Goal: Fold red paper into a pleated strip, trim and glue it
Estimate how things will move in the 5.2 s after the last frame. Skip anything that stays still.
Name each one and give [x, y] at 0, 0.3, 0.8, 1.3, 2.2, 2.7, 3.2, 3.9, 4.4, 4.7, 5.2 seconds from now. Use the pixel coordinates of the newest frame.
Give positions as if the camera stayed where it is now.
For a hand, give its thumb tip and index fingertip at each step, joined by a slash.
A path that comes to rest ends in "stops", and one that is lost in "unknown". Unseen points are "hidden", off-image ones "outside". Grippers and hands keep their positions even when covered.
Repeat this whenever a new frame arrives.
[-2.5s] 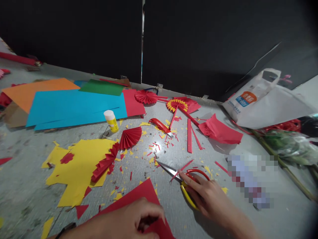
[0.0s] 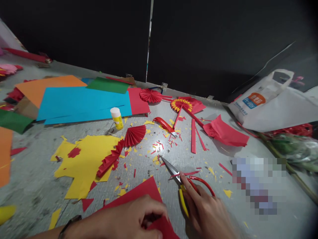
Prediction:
scissors with red and yellow handles: [182, 181] [182, 182] [194, 164] [180, 179] [174, 176] [175, 167] [175, 166] [175, 161] [175, 162] [186, 151] [178, 163]
thin red paper strip: [185, 174] [185, 174] [196, 160] [185, 171] [177, 168] [178, 160] [177, 160] [177, 156] [177, 157] [189, 146] [180, 156]
right hand: [192, 196]/[185, 171] [193, 196]/[185, 171] [197, 178]/[192, 157] [188, 193]/[181, 170] [182, 187]/[173, 165] [180, 178]/[172, 161] [181, 175]/[173, 158] [178, 172]/[173, 155] [178, 173]/[173, 156] [186, 164]/[184, 148] [183, 172]/[175, 156]

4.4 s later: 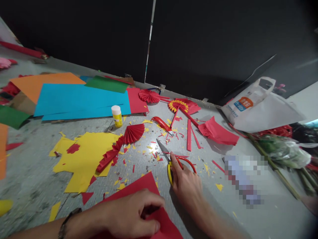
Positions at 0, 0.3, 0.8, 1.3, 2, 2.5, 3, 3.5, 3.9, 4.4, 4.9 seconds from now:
scissors with red and yellow handles: [171, 160] [182, 149] [174, 160] [175, 159] [174, 159] [173, 149] [175, 155] [176, 164] [176, 162] [172, 162] [176, 161]
thin red paper strip: [173, 155] [185, 145] [176, 154] [176, 153] [175, 152] [174, 144] [177, 149] [176, 156] [177, 155] [172, 154] [177, 155]
left hand: [156, 233]/[153, 225] [154, 238]/[156, 230] [153, 237]/[155, 229] [154, 237]/[158, 232] [155, 236]/[160, 232] unknown
right hand: [174, 170]/[170, 154] [182, 162]/[180, 146] [179, 169]/[172, 154] [180, 168]/[172, 152] [181, 170]/[172, 152] [176, 158]/[171, 143] [179, 164]/[173, 148] [182, 173]/[173, 155] [181, 172]/[173, 154] [178, 169]/[168, 154] [181, 172]/[173, 155]

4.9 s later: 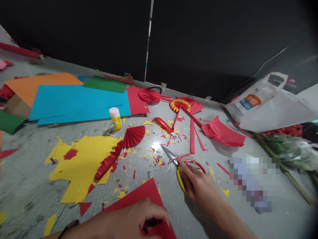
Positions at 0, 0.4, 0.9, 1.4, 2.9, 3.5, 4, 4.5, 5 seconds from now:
scissors with red and yellow handles: [179, 164] [179, 165] [177, 169] [184, 163] [176, 172] [175, 171] [179, 165] [180, 164] [191, 154]
thin red paper strip: [180, 157] [181, 157] [179, 161] [186, 157] [178, 163] [176, 162] [180, 158] [181, 158] [192, 149]
right hand: [184, 175]/[175, 158] [185, 175]/[176, 158] [184, 176]/[177, 159] [187, 173]/[181, 156] [184, 178]/[175, 160] [183, 177]/[173, 160] [184, 175]/[175, 158] [185, 172]/[179, 156] [191, 166]/[186, 152]

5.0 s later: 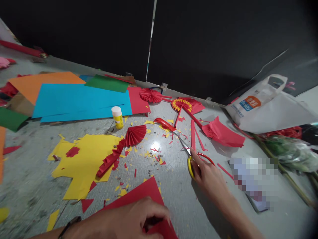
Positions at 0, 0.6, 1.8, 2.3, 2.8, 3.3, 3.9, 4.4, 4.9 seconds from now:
scissors with red and yellow handles: [192, 155] [181, 166] [185, 168] [193, 161] [193, 153] [177, 158] [176, 154] [173, 152] [170, 154]
thin red paper strip: [193, 149] [182, 159] [187, 161] [195, 155] [194, 148] [177, 152] [177, 149] [174, 147] [171, 149]
right hand: [192, 166]/[187, 153] [187, 172]/[180, 157] [192, 174]/[185, 159] [196, 171]/[190, 157] [194, 166]/[188, 153] [183, 165]/[176, 151] [180, 162]/[175, 148] [176, 158]/[172, 144] [174, 164]/[168, 149]

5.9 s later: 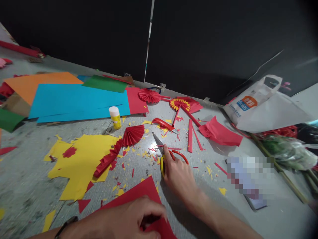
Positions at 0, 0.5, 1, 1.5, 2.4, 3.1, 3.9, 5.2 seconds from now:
scissors with red and yellow handles: [165, 151] [164, 149] [167, 152] [165, 152] [167, 151] [169, 149] [170, 147] [170, 145]
thin red paper strip: [168, 147] [167, 143] [169, 148] [166, 148] [169, 147] [171, 143] [171, 141] [170, 138]
left hand: outside outside/[153, 236] outside/[153, 238] outside outside/[155, 238] outside/[155, 238] outside outside
right hand: [169, 166]/[165, 146] [167, 159]/[164, 142] [173, 166]/[166, 146] [171, 167]/[165, 145] [171, 164]/[167, 145] [172, 158]/[167, 143] [173, 155]/[167, 141] [171, 153]/[166, 139]

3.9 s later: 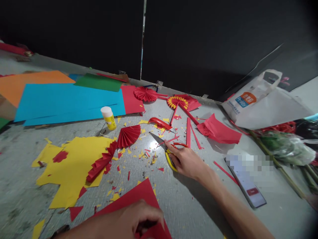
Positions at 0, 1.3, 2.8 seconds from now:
scissors with red and yellow handles: [168, 147] [168, 145] [154, 171]
thin red paper strip: [169, 141] [168, 138] [153, 160]
right hand: [171, 155]/[165, 141] [169, 153]/[164, 139] [165, 176]/[152, 158]

